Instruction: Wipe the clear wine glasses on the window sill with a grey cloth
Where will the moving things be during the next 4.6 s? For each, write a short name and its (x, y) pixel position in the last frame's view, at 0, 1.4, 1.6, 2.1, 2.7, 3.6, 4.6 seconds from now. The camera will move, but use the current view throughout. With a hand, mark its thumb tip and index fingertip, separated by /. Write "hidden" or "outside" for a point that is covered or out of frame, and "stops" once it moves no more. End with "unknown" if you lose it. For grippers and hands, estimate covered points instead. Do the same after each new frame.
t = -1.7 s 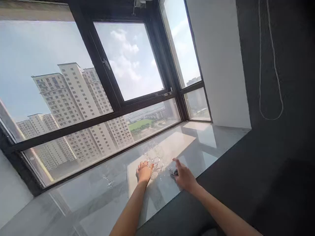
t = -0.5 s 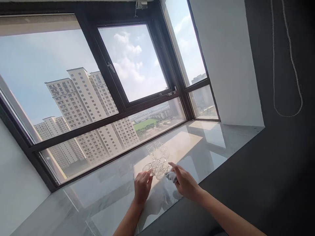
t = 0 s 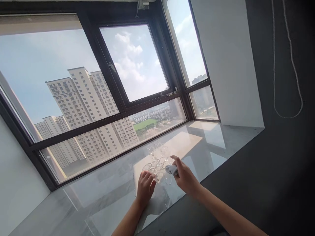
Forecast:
grey cloth: (171, 170) (169, 168) (181, 160) (186, 164) stops
clear wine glass: (158, 173) (160, 173) (156, 173) (154, 170) (119, 170) (116, 173) (116, 173)
clear wine glass: (155, 163) (155, 163) (155, 163) (155, 163) (155, 163) (155, 162) (118, 181)
left hand: (155, 179)/(157, 180) (158, 180)/(157, 178) (160, 183)/(162, 179) (164, 185)/(165, 176) (127, 182)/(124, 179) (164, 174)/(162, 165) (122, 194)/(122, 186)
right hand: (178, 175)/(170, 160) (173, 172)/(167, 152) (186, 164)/(181, 148) (191, 169)/(184, 155) stops

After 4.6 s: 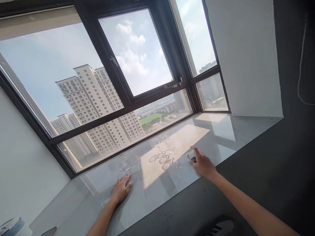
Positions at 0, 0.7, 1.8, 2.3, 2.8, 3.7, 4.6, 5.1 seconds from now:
clear wine glass: (174, 161) (168, 165) (124, 183) stops
clear wine glass: (159, 146) (159, 146) (159, 146) (159, 146) (157, 151) (136, 165) (132, 162) (133, 163)
left hand: (130, 182)/(130, 175) (172, 178)/(173, 167) (132, 193)/(130, 184) (129, 193)/(127, 187) (164, 162)/(161, 153) (144, 175)/(143, 170) (141, 167)/(138, 165) (140, 168)/(138, 165)

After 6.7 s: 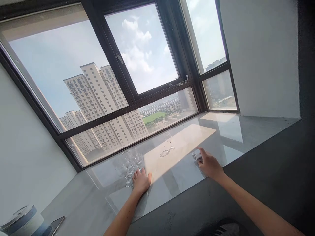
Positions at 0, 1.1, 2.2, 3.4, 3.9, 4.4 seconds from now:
grey cloth: (197, 157) (197, 156) (197, 157) (179, 163) (191, 151) (189, 156)
clear wine glass: (170, 141) (169, 142) (137, 172) (176, 159) (183, 162) (183, 161)
left hand: (149, 173)/(142, 169) (178, 153)/(175, 148) (143, 182)/(143, 176) (172, 166)/(175, 170) (178, 166)/(182, 160) (179, 167)/(181, 156)
right hand: (200, 159)/(195, 149) (201, 159)/(195, 149) (200, 159)/(195, 148) (188, 166)/(174, 154) (197, 154)/(191, 141) (190, 158)/(190, 146)

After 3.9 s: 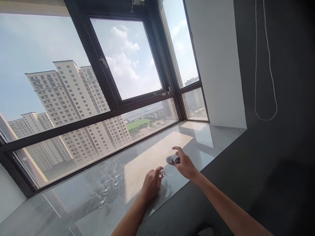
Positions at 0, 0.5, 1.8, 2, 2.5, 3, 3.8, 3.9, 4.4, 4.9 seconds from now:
grey cloth: (172, 159) (170, 165) (175, 164) (173, 166) (172, 171) (172, 171) (171, 171) (166, 174) (170, 164) (168, 168)
clear wine glass: (101, 197) (101, 197) (101, 197) (101, 197) (101, 197) (94, 202) (152, 168) (156, 168) (161, 171) (158, 167)
clear wine glass: (165, 172) (164, 171) (156, 159) (154, 151) (157, 150) stops
left hand: (160, 176)/(164, 170) (161, 177)/(163, 165) (160, 164)/(160, 165) (160, 157)/(160, 159) (142, 168)/(144, 166) (102, 198)/(82, 200) (151, 174)/(156, 169) (153, 172)/(158, 171) (158, 173)/(163, 171) (154, 170)/(158, 166)
right hand: (177, 162)/(172, 150) (171, 167)/(171, 154) (179, 169)/(174, 158) (178, 170)/(173, 156) (177, 173)/(170, 159) (176, 171)/(170, 159) (175, 174)/(168, 161) (173, 178)/(163, 164) (174, 167)/(168, 154) (171, 172)/(165, 156)

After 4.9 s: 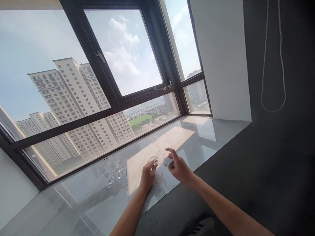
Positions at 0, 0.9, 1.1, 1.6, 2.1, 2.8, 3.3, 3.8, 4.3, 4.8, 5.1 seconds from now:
grey cloth: (168, 162) (179, 156) (179, 156) (179, 156) (179, 157) (179, 158) (175, 160) (156, 180) (163, 169) (163, 170) (165, 166)
clear wine glass: (109, 178) (109, 178) (109, 178) (109, 178) (109, 178) (104, 180) (132, 170) (149, 177) (152, 174) stops
clear wine glass: (158, 161) (156, 154) (157, 150) (157, 146) (155, 151) stops
left hand: (155, 165)/(159, 161) (162, 161)/(163, 163) (163, 158)/(162, 153) (163, 153)/(162, 151) (143, 162)/(145, 159) (112, 177)/(102, 179) (132, 173)/(131, 167) (150, 178)/(152, 181) (148, 176)/(151, 172) (150, 178)/(153, 178) (150, 176)/(152, 179)
right hand: (171, 166)/(165, 151) (180, 160)/(179, 148) (179, 160)/(178, 149) (180, 160)/(179, 148) (179, 160)/(178, 149) (180, 161)/(178, 150) (178, 164)/(173, 152) (164, 183)/(149, 170) (165, 173)/(159, 158) (168, 174)/(159, 161) (167, 169)/(163, 154)

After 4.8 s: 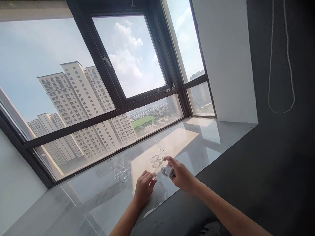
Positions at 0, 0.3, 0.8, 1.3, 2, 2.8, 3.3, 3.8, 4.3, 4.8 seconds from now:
grey cloth: (168, 171) (170, 167) (182, 163) stops
clear wine glass: (158, 174) (158, 174) (153, 166) (163, 159) (163, 160) (168, 162) stops
clear wine glass: (122, 176) (122, 176) (122, 176) (122, 176) (122, 176) (122, 176) (119, 169) (121, 167) (137, 164) (152, 170)
left hand: (155, 178)/(157, 179) (155, 177)/(157, 180) (157, 176)/(159, 177) (169, 161)/(168, 161) (167, 159)/(166, 160) (172, 169)/(173, 161) (126, 170)/(123, 168) (125, 171)/(123, 168) (137, 173)/(138, 169) (149, 182)/(152, 178)
right hand: (173, 175)/(164, 162) (172, 170)/(168, 155) (186, 165)/(181, 153) (186, 165)/(181, 153) (186, 166)/(181, 154) (187, 165)/(181, 154) stops

